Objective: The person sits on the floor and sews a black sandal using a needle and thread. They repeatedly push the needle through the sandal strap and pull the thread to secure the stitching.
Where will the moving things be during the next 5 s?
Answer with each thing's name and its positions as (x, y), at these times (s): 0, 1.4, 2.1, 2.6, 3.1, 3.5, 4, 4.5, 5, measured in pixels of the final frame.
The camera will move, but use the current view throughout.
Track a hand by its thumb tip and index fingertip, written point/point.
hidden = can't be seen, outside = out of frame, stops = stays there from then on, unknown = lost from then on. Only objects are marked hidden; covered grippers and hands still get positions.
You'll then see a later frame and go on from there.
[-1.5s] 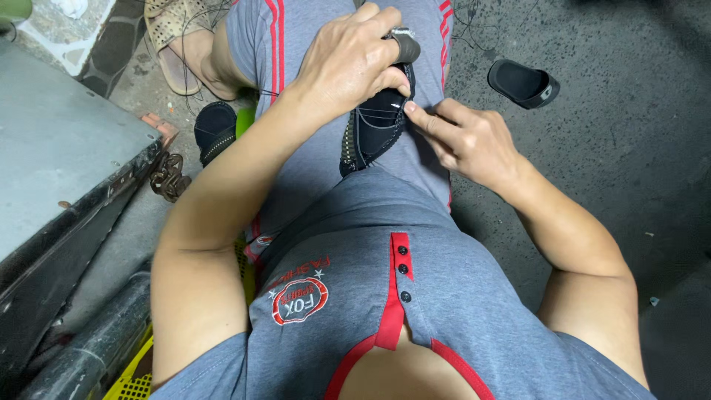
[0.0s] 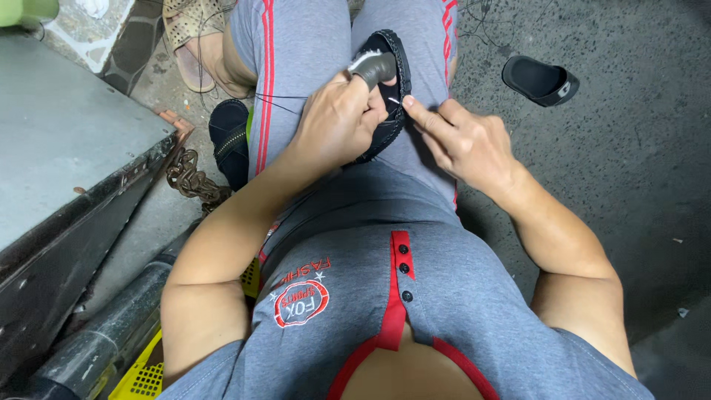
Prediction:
black sandal with studded strap: (389, 102) (383, 97) (381, 101) (374, 106) (374, 106) (374, 106) (374, 106) (382, 104) (389, 96)
wooden-handled sewing awl: (420, 112) (411, 134) (554, 99) (442, 105) (448, 104) (455, 121) (426, 118) (428, 103) (421, 102)
black sewing thread: (283, 102) (278, 98) (418, 114) (399, 105) (404, 109) (368, 108) (371, 113) (378, 106) (281, 87)
left hand: (373, 108)/(384, 86) (381, 115)/(379, 126) (366, 101)/(358, 100) outside/(347, 5) outside/(381, 6) (143, 34)/(173, 49) (375, 86)/(360, 48) (417, 82)/(393, 52) (391, 114)/(372, 103)
right hand: (423, 127)/(408, 101) (411, 146)/(404, 126) (570, 83)/(581, 51) (407, 110)/(418, 114) (411, 123)/(421, 123) (445, 130)/(439, 91) (439, 136)/(418, 103) (444, 124)/(418, 94) (427, 118)/(412, 92)

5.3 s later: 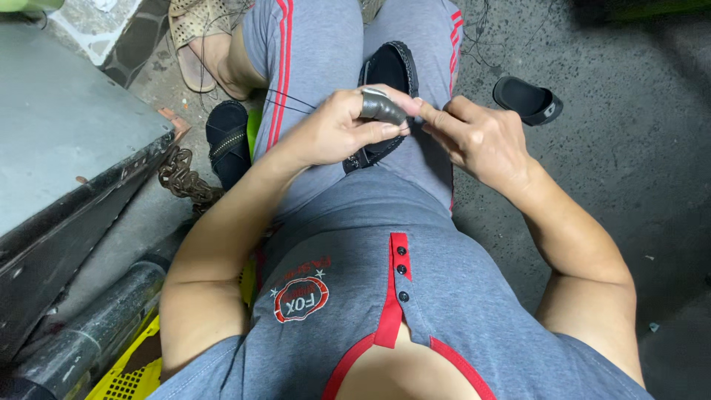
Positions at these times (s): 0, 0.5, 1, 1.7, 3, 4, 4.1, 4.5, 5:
black sandal with studded strap: (388, 100) (397, 109) (402, 114) (389, 105) (384, 112) stops
wooden-handled sewing awl: (429, 119) (425, 117) (484, 135) (432, 153) (449, 109) (445, 127) (434, 125) (429, 119) (435, 110)
black sewing thread: (289, 100) (294, 102) (297, 101) (294, 103) (432, 100) (345, 95) (324, 92) (387, 108) (385, 103)
left hand: (403, 127)/(410, 128) (389, 118)/(401, 96) (396, 96)/(389, 90) (397, 120)/(388, 125) (377, 52)/(375, 53) (186, 14)/(189, 9) (159, 29)/(142, 33) (396, 91)/(405, 44) (422, 89)/(405, 58)
right hand: (430, 126)/(416, 107) (433, 135)/(417, 104) (494, 152)/(465, 121) (411, 148)/(411, 145) (420, 116)/(425, 114) (449, 133)/(441, 100) (440, 138)/(428, 106) (441, 136)/(422, 105) (455, 136)/(426, 97)

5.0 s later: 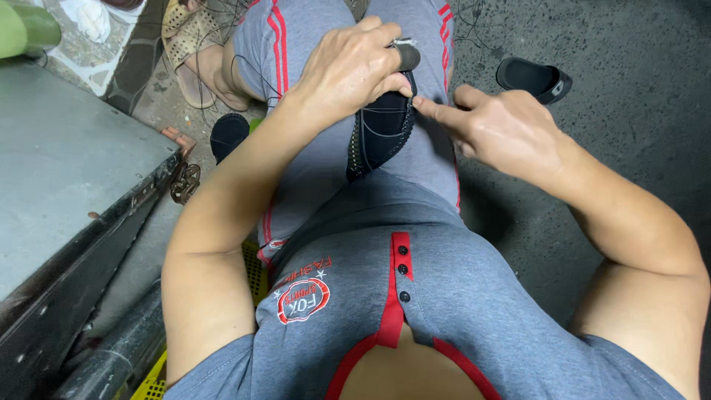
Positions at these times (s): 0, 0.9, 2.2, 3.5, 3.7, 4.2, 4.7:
wooden-handled sewing awl: (429, 112) (422, 115) (475, 126) (410, 128) (449, 120) (478, 95) (444, 93)
black sewing thread: (378, 110) (282, 105) (418, 109) (277, 113) (279, 119) (422, 96) (424, 59)
left hand: (413, 92)/(393, 62) (394, 130)/(388, 126) (384, 116)/(376, 113) (386, 110)/(378, 128) (381, 112)/(375, 131) (378, 113)/(371, 111) (375, 1)/(373, 9)
right hand: (451, 136)/(418, 100) (432, 125)/(411, 103) (447, 146)/(442, 110) (414, 144)/(417, 124) (456, 110)/(444, 102) (446, 97)/(456, 59) (409, 113)/(418, 114)

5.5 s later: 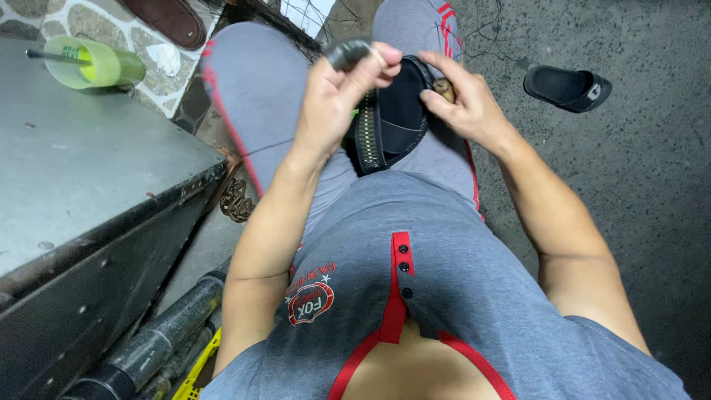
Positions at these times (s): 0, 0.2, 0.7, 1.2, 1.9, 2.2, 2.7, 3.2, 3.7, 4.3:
black sandal with studded strap: (391, 114) (401, 116) (381, 111) (370, 107) (370, 104) (370, 104) (380, 98) (381, 95) (378, 93) (363, 101)
wooden-handled sewing awl: (443, 89) (454, 102) (423, 111) (414, 113) (437, 141) (407, 124) (408, 119) (413, 121) (411, 118) (405, 119)
black sewing thread: (428, 69) (445, 75) (386, 135) (329, 144) (319, 138) (336, 128) (291, 113) (291, 113) (291, 113) (292, 135)
left hand: (377, 57)/(387, 51) (388, 99)/(390, 92) (354, 130)/(352, 115) (286, 168)/(276, 163) (181, 76)/(169, 84) (299, 105)/(299, 83) (391, 133)/(381, 70) (398, 132)/(384, 69) (401, 131)/(384, 71) (379, 146)/(374, 145)
right hand: (424, 96)/(419, 57) (438, 100)/(438, 67) (408, 115)/(414, 84) (401, 128)/(393, 82) (436, 154)/(424, 121) (422, 143)/(404, 116) (423, 137)/(403, 109) (431, 137)/(404, 107) (424, 132)/(400, 104) (413, 131)/(398, 110)

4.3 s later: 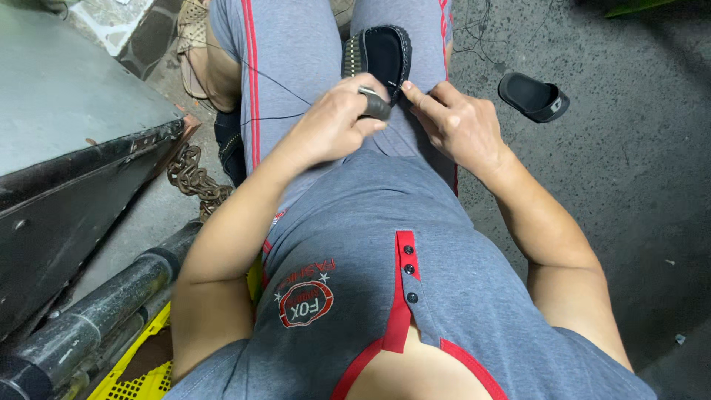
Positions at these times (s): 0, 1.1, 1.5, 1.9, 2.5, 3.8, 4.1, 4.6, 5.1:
black sandal with studded strap: (379, 64) (395, 67) (383, 68) (383, 68) (383, 68) (383, 68) (383, 68) (383, 68) (380, 79)
wooden-handled sewing awl: (411, 96) (464, 127) (438, 117) (424, 117) (608, 112) (438, 90) (463, 97) (417, 100) (417, 95)
black sewing thread: (283, 94) (291, 87) (293, 87) (288, 86) (302, 59) (401, 95) (327, 47) (308, 70) (270, 54)
left hand: (383, 121)/(377, 119) (379, 87)/(380, 72) (380, 110)/(387, 105) (384, 99)/(387, 110) (378, 84)/(377, 73) unknown
right hand: (416, 110)/(406, 84) (457, 144)/(445, 107) (408, 118)/(413, 114) (417, 126)/(413, 104) (652, 76)/(642, 51) (404, 99)/(410, 102) (444, 102)/(440, 79) (426, 122)/(416, 88) (428, 116)/(412, 81)

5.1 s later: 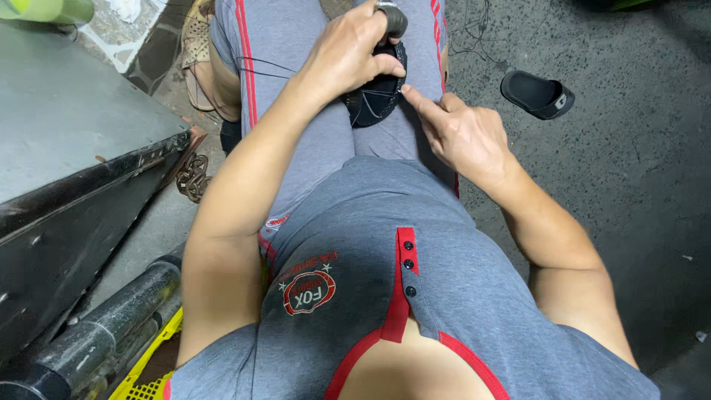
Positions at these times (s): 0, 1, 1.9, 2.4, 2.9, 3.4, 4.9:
wooden-handled sewing awl: (413, 101) (411, 99) (410, 101) (410, 100) (414, 107) (463, 126) (563, 121)
black sewing thread: (269, 67) (277, 78) (286, 88) (284, 98) (286, 100) (288, 98) (419, 94)
left hand: (402, 73)/(387, 40) (373, 109)/(362, 113) (380, 108)/(375, 120) (383, 95)/(385, 78) (392, 91)/(390, 79) (382, 85)/(373, 88) (381, 98)/(383, 74)
right hand: (425, 121)/(408, 88) (415, 114)/(404, 87) (417, 113)/(406, 88) (423, 111)/(405, 89) (424, 127)/(404, 97) (463, 147)/(446, 108) (635, 58)/(611, 45)

